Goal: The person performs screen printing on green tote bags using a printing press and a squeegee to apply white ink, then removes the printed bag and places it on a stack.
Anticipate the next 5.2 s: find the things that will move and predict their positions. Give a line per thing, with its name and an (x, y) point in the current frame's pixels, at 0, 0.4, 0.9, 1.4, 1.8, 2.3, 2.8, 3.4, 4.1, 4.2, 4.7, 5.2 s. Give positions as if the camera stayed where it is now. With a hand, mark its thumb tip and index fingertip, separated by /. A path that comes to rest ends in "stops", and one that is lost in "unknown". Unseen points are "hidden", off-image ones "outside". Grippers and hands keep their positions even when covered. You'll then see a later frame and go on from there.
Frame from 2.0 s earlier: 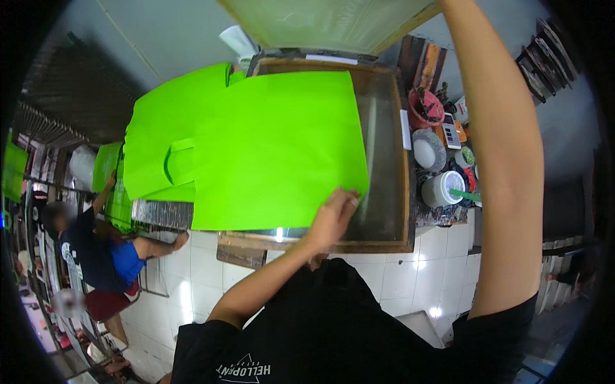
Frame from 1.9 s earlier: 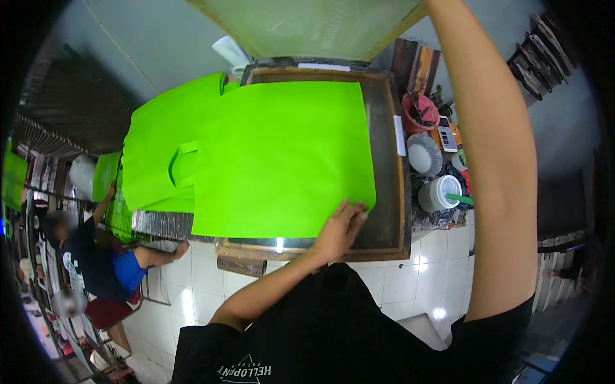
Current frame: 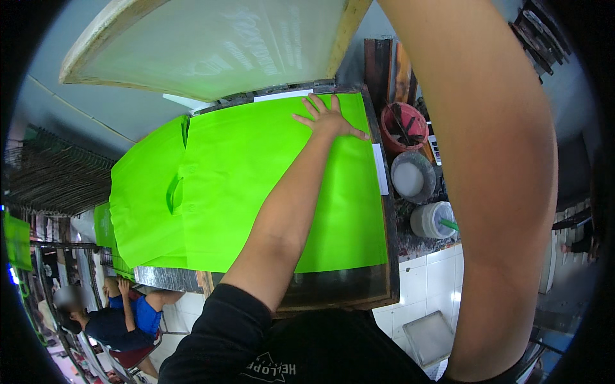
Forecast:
wooden screen printing frame: (216, 43) (186, 158) (269, 186) (268, 180) (271, 181) (271, 181) (271, 181) (271, 181) (215, 137) (210, 89) (275, 42) (265, 43)
squeegee: hidden (163, 87) (266, 223) (264, 229) (257, 104) (248, 110) (258, 164) (269, 253) (156, 101) (156, 65) hidden hidden
green tote bag: (279, 187) (195, 200) (195, 200) (195, 200) (195, 200) (195, 200) (195, 200) (195, 200) (195, 200) (273, 188) (172, 208) (118, 252)
green tote bag: (146, 197) (146, 197) (146, 197) (146, 197) (146, 197) (146, 197) (146, 197) (146, 197) (146, 197) (146, 197) (146, 197) (162, 190)
left hand: (366, 138)/(330, 96) (186, 212)/(208, 173) (271, 272)/(272, 282) (272, 275)/(271, 289) (255, 276)/(269, 276) (230, 116)/(226, 103) (242, 172)/(238, 165) (250, 268)/(242, 247) (177, 191)/(154, 173) (193, 194)/(178, 187) (104, 212)/(95, 211) (208, 227)/(204, 220)
right hand: outside (215, 88)/(243, 77) (284, 231)/(300, 219) (281, 223)/(292, 217) (272, 110)/(276, 94) (263, 121)/(281, 105) (271, 170)/(293, 157) (295, 258)/(302, 251) (213, 102)/(241, 83) (186, 47)/(215, 23) outside outside

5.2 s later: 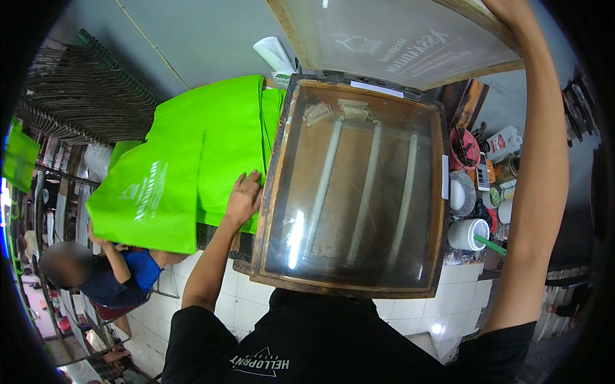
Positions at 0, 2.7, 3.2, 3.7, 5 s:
wooden screen printing frame: (394, 40) hidden (363, 162) (359, 161) (357, 161)
squeegee: hidden hidden (351, 211) (345, 228) (357, 100)
green tote bag: (223, 139) (347, 171) (273, 159) stops
left hand: (263, 191)/(260, 183) (442, 136)/(416, 96) (338, 246)/(338, 256) (340, 249)/(337, 261) (344, 103)/(336, 95)

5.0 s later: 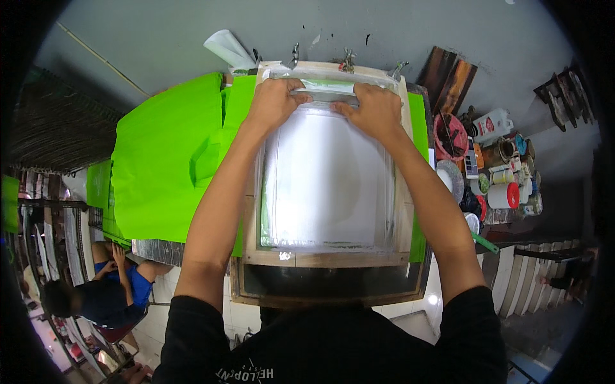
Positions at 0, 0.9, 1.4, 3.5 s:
wooden screen printing frame: (329, 165) (329, 165) (339, 167) (365, 18)
squeegee: (325, 93) (321, 243) (328, 249) hidden
left hand: (310, 99)/(300, 89) (298, 250)/(295, 237) (277, 265)/(197, 240) (162, 204)/(168, 198)
right hand: (334, 108)/(360, 97) (334, 247)/(358, 241) (366, 256)/(375, 245) unknown

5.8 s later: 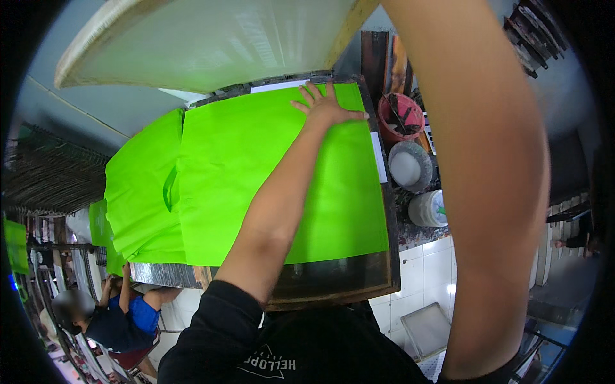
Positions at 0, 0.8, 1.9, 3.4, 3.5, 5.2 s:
squeegee: hidden (268, 212) (258, 87) (269, 243) (269, 245) hidden
green tote bag: (279, 178) (195, 190) (195, 190) (195, 190) (195, 190) (131, 226)
left hand: (366, 119)/(329, 81) (270, 261)/(272, 273) (260, 273)/(277, 272) (247, 257)/(241, 240) (249, 263)/(235, 238) (165, 210)/(153, 199)

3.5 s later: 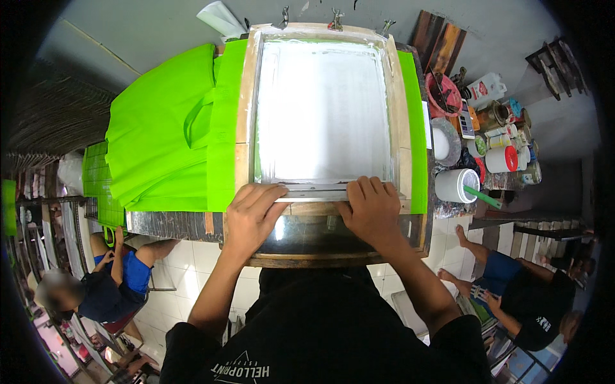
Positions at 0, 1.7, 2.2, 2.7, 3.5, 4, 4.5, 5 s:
wooden screen printing frame: (325, 114) hidden outside outside outside outside (324, 30) (332, 85)
squeegee: (315, 194) hidden hidden hidden hidden hidden hidden (335, 74)
green tote bag: (225, 132) (138, 169) (96, 255) (96, 255) (96, 255) hidden hidden hidden
green tote bag: (159, 136) (159, 136) (170, 132) (272, 138) (310, 137) (306, 134) (302, 131) (226, 127)
left hand: (289, 213)/(279, 183) (180, 152)/(167, 139) (201, 159)/(206, 160) (357, 218)/(358, 210) (404, 108)/(378, 59) (406, 100)/(377, 55) (409, 96)/(377, 50) (313, 181)/(326, 177)

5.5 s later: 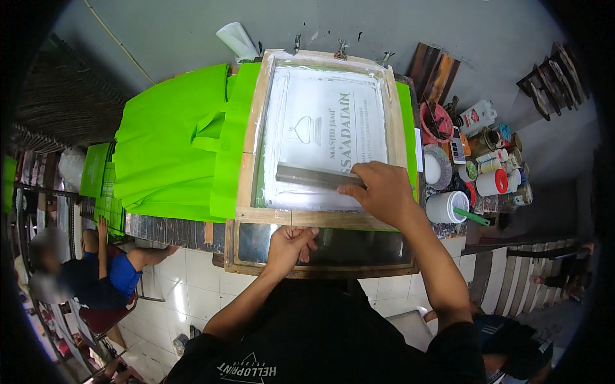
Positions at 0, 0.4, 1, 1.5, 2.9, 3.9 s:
wooden screen printing frame: (322, 139) (323, 136) (324, 135) (324, 135) (330, 126) (361, 8)
squeegee: (322, 179) (316, 186) (320, 63) (322, 73) (324, 186) hidden
green tote bag: (231, 144) (231, 144) (231, 144) (231, 144) (231, 144) (169, 172)
left hand: (315, 228)/(313, 244) (314, 234)/(310, 249) (309, 225)/(324, 227) (309, 77)/(302, 70) (278, 213)/(205, 157) (125, 155)/(115, 149)
right hand: (342, 188)/(358, 182) (332, 185)/(343, 180) (333, 69)/(344, 59) (328, 88)/(350, 81) (366, 194)/(367, 182) outside

